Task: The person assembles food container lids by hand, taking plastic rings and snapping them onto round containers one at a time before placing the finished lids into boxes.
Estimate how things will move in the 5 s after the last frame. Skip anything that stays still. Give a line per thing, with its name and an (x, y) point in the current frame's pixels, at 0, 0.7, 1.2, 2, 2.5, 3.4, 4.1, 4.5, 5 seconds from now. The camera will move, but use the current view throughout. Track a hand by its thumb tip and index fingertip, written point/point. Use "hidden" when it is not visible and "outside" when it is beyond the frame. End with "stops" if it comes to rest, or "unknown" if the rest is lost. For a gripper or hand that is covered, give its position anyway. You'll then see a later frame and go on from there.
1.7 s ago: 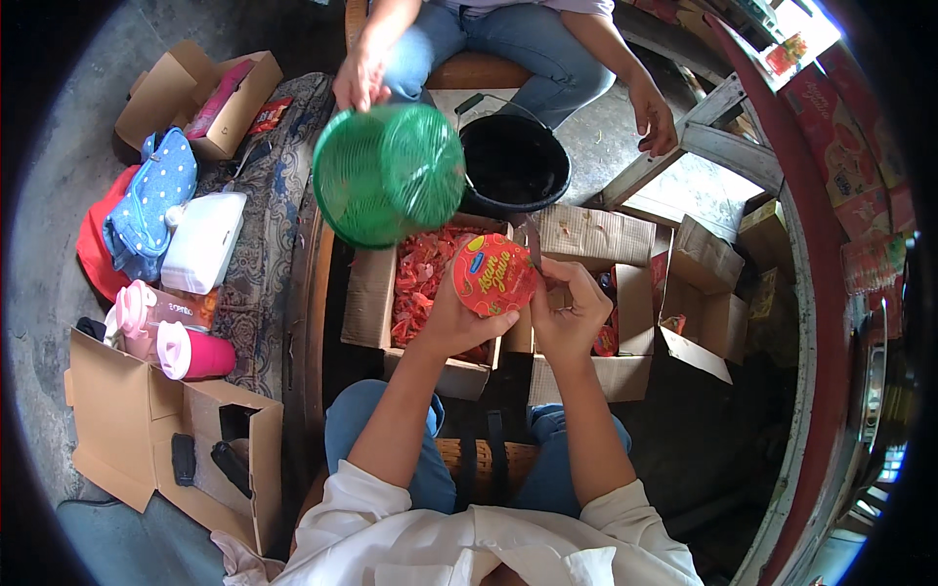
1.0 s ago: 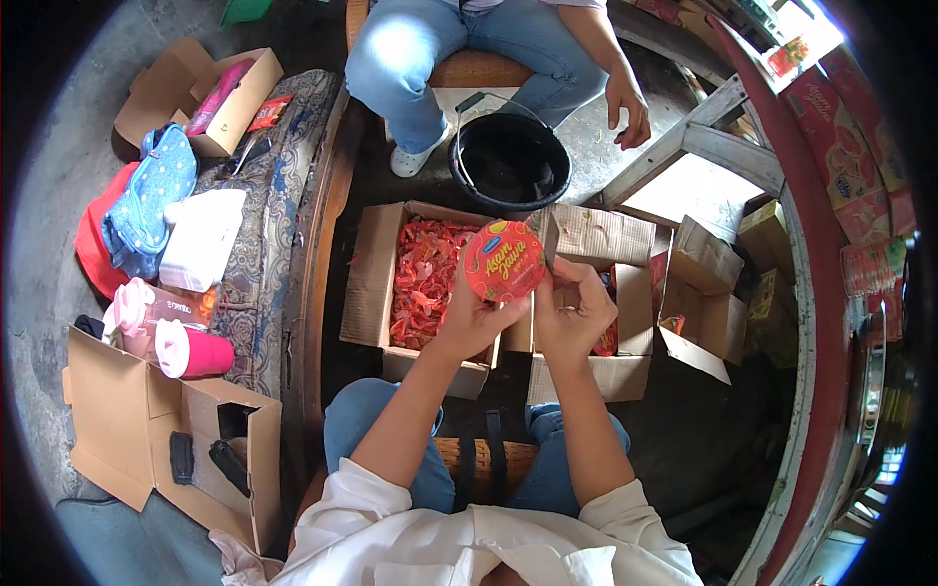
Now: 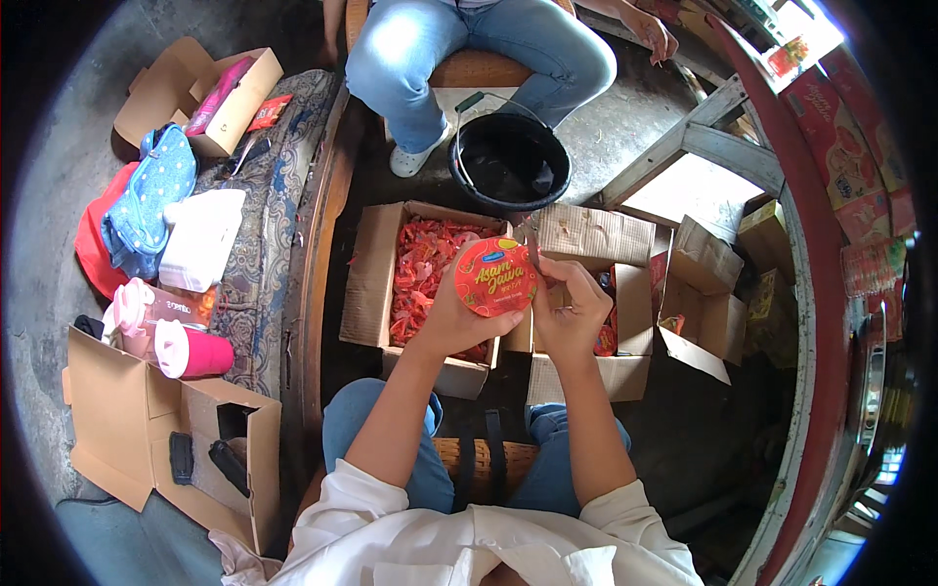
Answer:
plastic drink cup with red Asam Jawa lid: (494, 277) (494, 263) (495, 272) (482, 262) (481, 265) (477, 261) (484, 265) (487, 268) (498, 279)
left hand: (524, 318)/(508, 250) (525, 304)/(501, 247) (519, 313)/(498, 252) (519, 296)/(488, 240) (518, 301)/(490, 247) (513, 294)/(485, 241) (521, 301)/(496, 243) (516, 306)/(492, 245) (518, 320)/(489, 242)

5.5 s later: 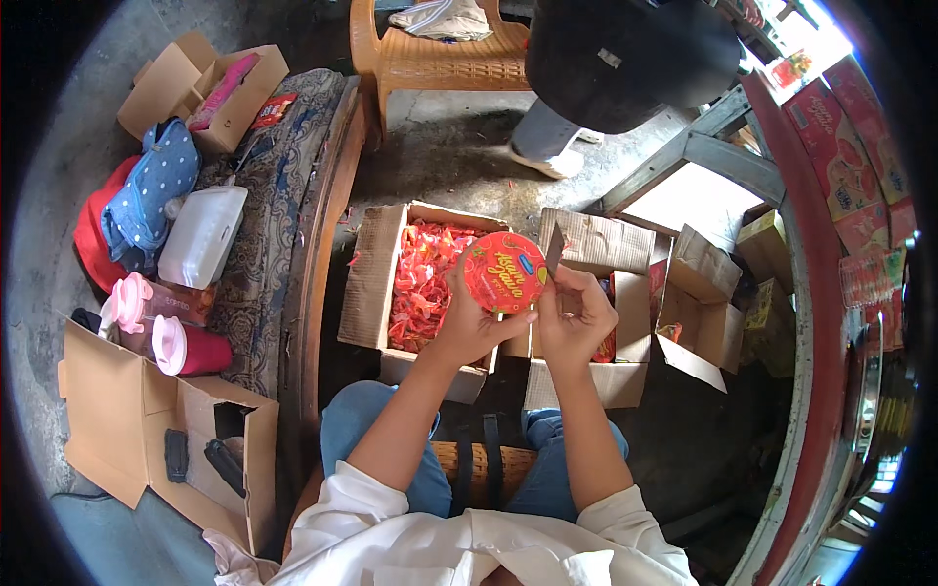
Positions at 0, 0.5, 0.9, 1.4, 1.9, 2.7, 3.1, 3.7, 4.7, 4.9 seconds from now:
plastic drink cup with red Asam Jawa lid: (504, 272) (496, 273) (496, 280) (503, 278) (487, 268) (498, 278) (493, 277) (500, 275) (375, 229) (351, 229)
small metal cutter blade: (554, 251) (542, 250) (541, 254) (549, 251) (534, 258) (544, 253) (538, 251) (545, 252) (492, 270) (474, 293)
left hand: (530, 315)/(497, 249) (520, 312)/(491, 253) (518, 322)/(496, 255) (521, 317)/(479, 247) (516, 298)/(467, 237) (519, 314)/(484, 244) (523, 313)/(472, 242) (519, 316)/(480, 237) (391, 241)/(371, 214) (361, 236)/(348, 213)
right hand: (544, 280)/(553, 270) (539, 280)/(546, 269) (540, 280)/(547, 269) (544, 281)/(553, 270) (529, 285)/(538, 275) (538, 280)/(547, 273) (532, 280)/(542, 271) (540, 280)/(551, 270) (512, 295)/(505, 272) (496, 310)/(477, 273)

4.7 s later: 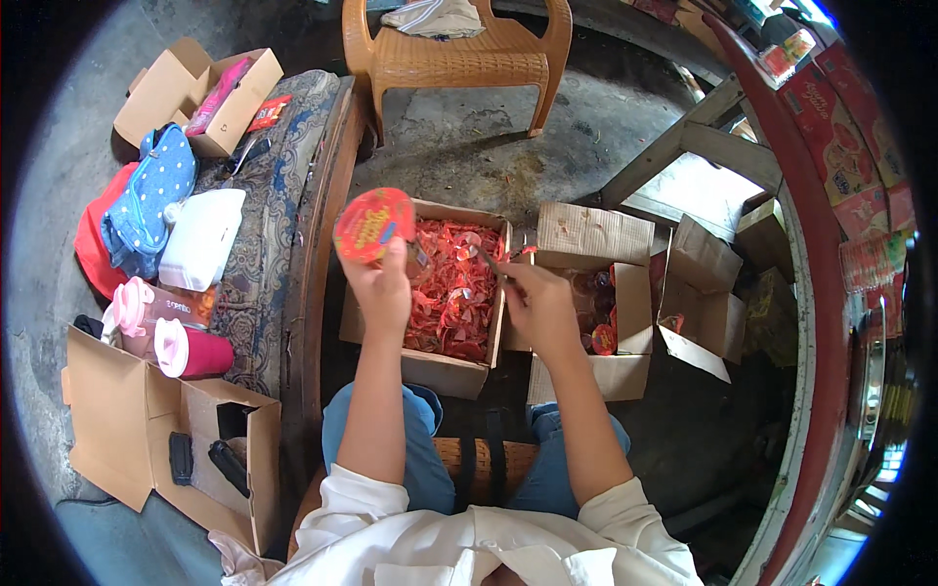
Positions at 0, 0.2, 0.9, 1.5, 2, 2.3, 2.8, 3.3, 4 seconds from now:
plastic drink cup with red Asam Jawa lid: (374, 226) (350, 226) (390, 229) (415, 244) (438, 238) (465, 248) (490, 267) (497, 282) (501, 288)
small metal cutter blade: (491, 264) (474, 287) hidden hidden (552, 224) (550, 231) (518, 259) (512, 278) (518, 277)
left hand: (389, 237)/(369, 211) (359, 232)/(346, 211) (433, 244)/(371, 202) (457, 268)/(391, 201) (473, 265)/(426, 206) (497, 274)/(458, 216) (510, 296)/(488, 234) (505, 318)/(504, 246) (512, 319)/(510, 261)
right hand: (512, 288)/(504, 265) (496, 304)/(476, 267) (494, 308)/(468, 255) (494, 287)/(491, 232) (548, 249)/(564, 221) (556, 255)/(563, 231) (538, 283)/(524, 257) (537, 308)/(517, 278) (540, 303)/(521, 278)

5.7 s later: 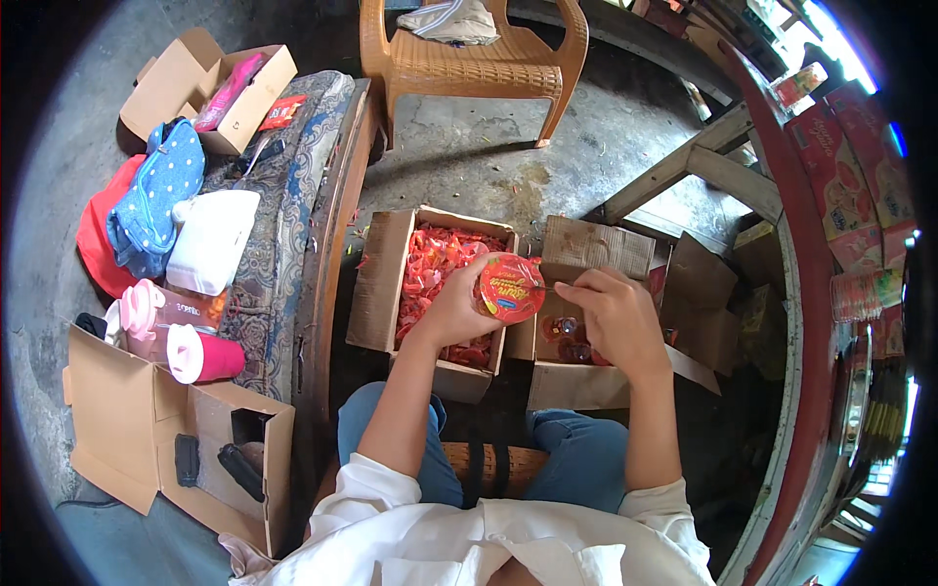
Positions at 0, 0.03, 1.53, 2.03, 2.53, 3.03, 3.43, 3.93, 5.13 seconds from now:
plastic drink cup with red Asam Jawa lid: (510, 289) (509, 287) (505, 272) (507, 272) (510, 271) (506, 272) (509, 272) (500, 268) (491, 261)
small metal cutter blade: hidden hidden (514, 253) (516, 255) (511, 253) (509, 258) (513, 261) (505, 261) (583, 269)
left hand: (520, 318)/(512, 259) (521, 315)/(511, 257) (529, 287)/(496, 247) (535, 290)/(499, 249) (534, 288)/(498, 247) (537, 288)/(495, 245) (540, 288)/(496, 247) (533, 284)/(492, 246) (515, 277)/(479, 241)
right hand: (584, 305)/(564, 290) (589, 303)/(569, 289) (541, 265)/(523, 249) (542, 262)/(526, 248) (526, 243)/(521, 237) (526, 251)/(519, 248) (534, 261)/(523, 252) (536, 265)/(525, 257) (580, 297)/(593, 268)

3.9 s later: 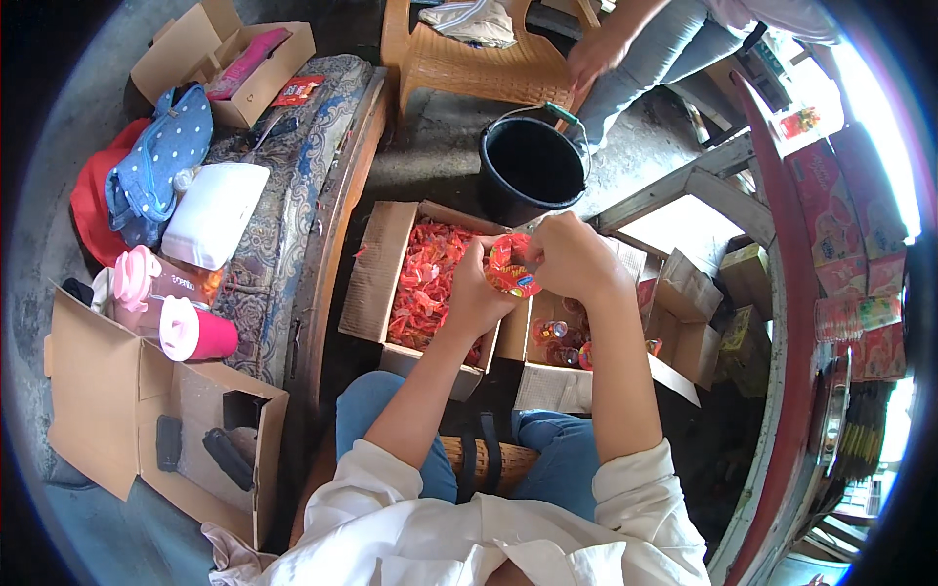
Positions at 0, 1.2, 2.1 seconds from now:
plastic drink cup with red Asam Jawa lid: (513, 267) (504, 259) (485, 199)
small metal cutter blade: (520, 259) (590, 274) (635, 289)
left hand: (544, 284)/(507, 244) (526, 276)/(494, 238) (500, 211)/(480, 186)
right hand: (550, 266)/(539, 258) (584, 300)/(599, 274) (624, 309)/(638, 296)

